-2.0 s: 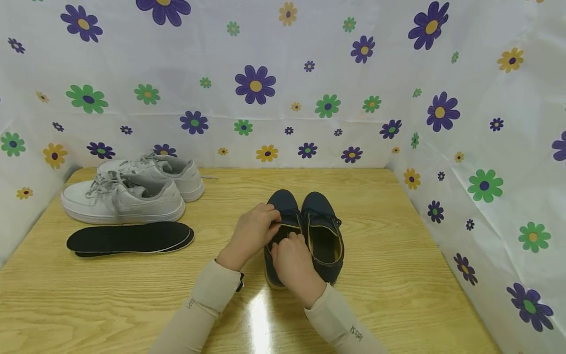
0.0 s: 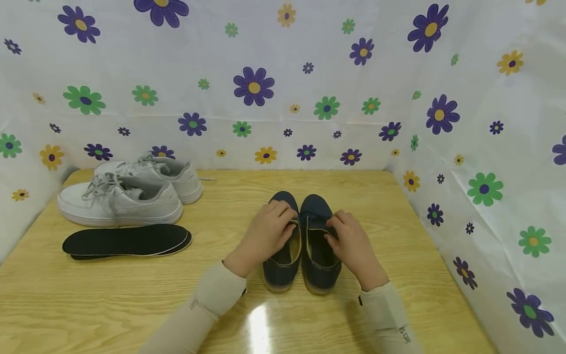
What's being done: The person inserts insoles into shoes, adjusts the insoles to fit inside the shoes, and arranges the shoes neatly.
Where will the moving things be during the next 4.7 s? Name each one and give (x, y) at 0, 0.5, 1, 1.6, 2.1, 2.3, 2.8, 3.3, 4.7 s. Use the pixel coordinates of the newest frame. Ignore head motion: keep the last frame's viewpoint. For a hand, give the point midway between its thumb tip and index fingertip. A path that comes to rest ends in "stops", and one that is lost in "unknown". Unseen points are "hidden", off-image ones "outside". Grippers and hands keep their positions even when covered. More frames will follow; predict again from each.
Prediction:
navy canvas shoe: (319, 243) (320, 238) (319, 238) (321, 240) (321, 240) (320, 239) (323, 239) (328, 239) (346, 228)
left hand: (288, 220) (312, 266) (312, 267) (309, 269) (306, 267) (306, 268) (307, 265) (313, 260) (318, 245)
right hand: (315, 227) (315, 218) (318, 225) (318, 227) (319, 210) (317, 213) (327, 235) (332, 238) (340, 220)

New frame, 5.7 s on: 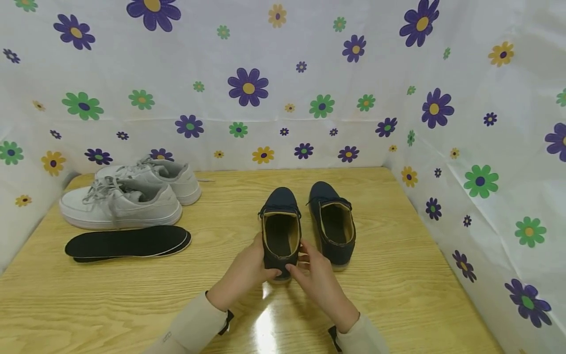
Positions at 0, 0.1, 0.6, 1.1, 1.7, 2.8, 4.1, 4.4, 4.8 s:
navy canvas shoe: (281, 234) (282, 232) (293, 223) (294, 221) (288, 227) stops
white lace-up sneaker: (159, 177) (159, 177) (159, 177) (159, 177) (159, 177) (146, 177) (149, 177) (158, 182) (179, 186)
left hand: (266, 246) (268, 243) (277, 234) (279, 232) (269, 232) (186, 167) (183, 174) (192, 179) (206, 188)
right hand: (284, 246) (287, 244) (295, 236) (296, 236) (282, 218) stops

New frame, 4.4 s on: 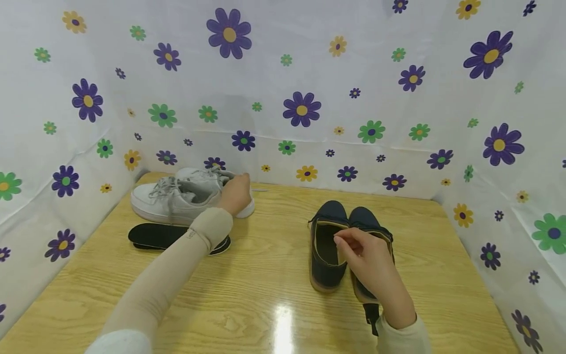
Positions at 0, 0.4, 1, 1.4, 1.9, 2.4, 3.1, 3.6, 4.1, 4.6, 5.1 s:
white lace-up sneaker: (212, 186) (229, 192) (250, 202) (262, 208) (272, 212) (282, 218) (288, 225) (287, 229) (287, 232) stops
black insole with white underside: (173, 236) (173, 236) (173, 236) (173, 236) (173, 236) (173, 236) (173, 236) (173, 236) (173, 236) (173, 236) (186, 239)
left hand: (240, 187) (252, 196) (266, 213) (274, 221) (276, 228) (279, 236) (281, 245) (282, 250) (281, 252) (219, 214) (193, 233)

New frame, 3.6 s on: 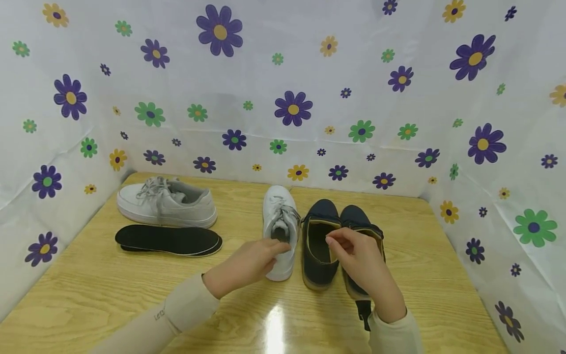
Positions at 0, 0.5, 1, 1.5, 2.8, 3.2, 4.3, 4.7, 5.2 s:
black insole with white underside: (167, 238) (167, 238) (167, 238) (176, 240) (164, 241) (176, 247) (195, 258) (226, 237) (258, 213)
left hand: (274, 249) (274, 252) (211, 214) (184, 234) (176, 225) (183, 228) (204, 233) (224, 212) (242, 195)

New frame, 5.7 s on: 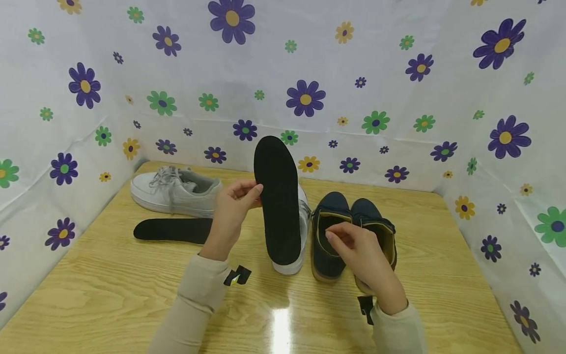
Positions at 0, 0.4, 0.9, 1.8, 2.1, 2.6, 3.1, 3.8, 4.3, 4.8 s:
white lace-up sneaker: (303, 227) (303, 227) (303, 227) (303, 227) (303, 227) (303, 227) (303, 227) (303, 227) (293, 228) (292, 228)
black insole with white underside: (279, 200) (282, 197) (287, 192) (315, 205) (320, 219) (325, 225) (320, 225) (331, 212) (336, 234) (332, 250)
left hand: (255, 186) (255, 190) (258, 193) (242, 181) (280, 212) (286, 225) (291, 222) (286, 202) (284, 215) (284, 211)
right hand: (316, 229) (322, 208) (312, 212) (342, 212) (340, 215) (342, 216) (306, 222) (318, 214) (323, 219) (316, 231)

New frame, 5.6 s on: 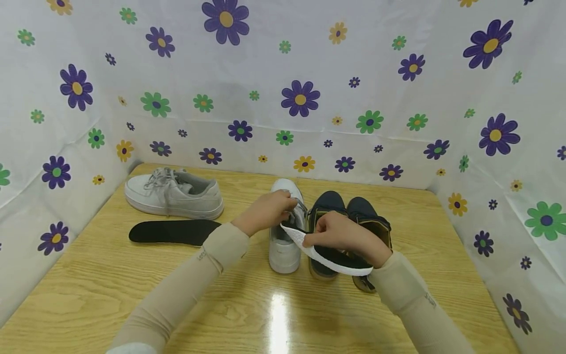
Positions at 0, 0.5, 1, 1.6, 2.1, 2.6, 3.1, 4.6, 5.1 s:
white lace-up sneaker: (286, 228) (285, 227) (284, 241) (286, 246) (285, 247) (284, 251) (284, 254) (285, 254) (284, 249)
black insole with white underside: (325, 255) (312, 238) (299, 226) (291, 227) (285, 235) (283, 242) (282, 249) (285, 246) (282, 238)
right hand: (305, 239) (297, 227) (290, 217) (277, 214) (269, 217) (268, 227) (264, 239) (268, 234) (270, 226)

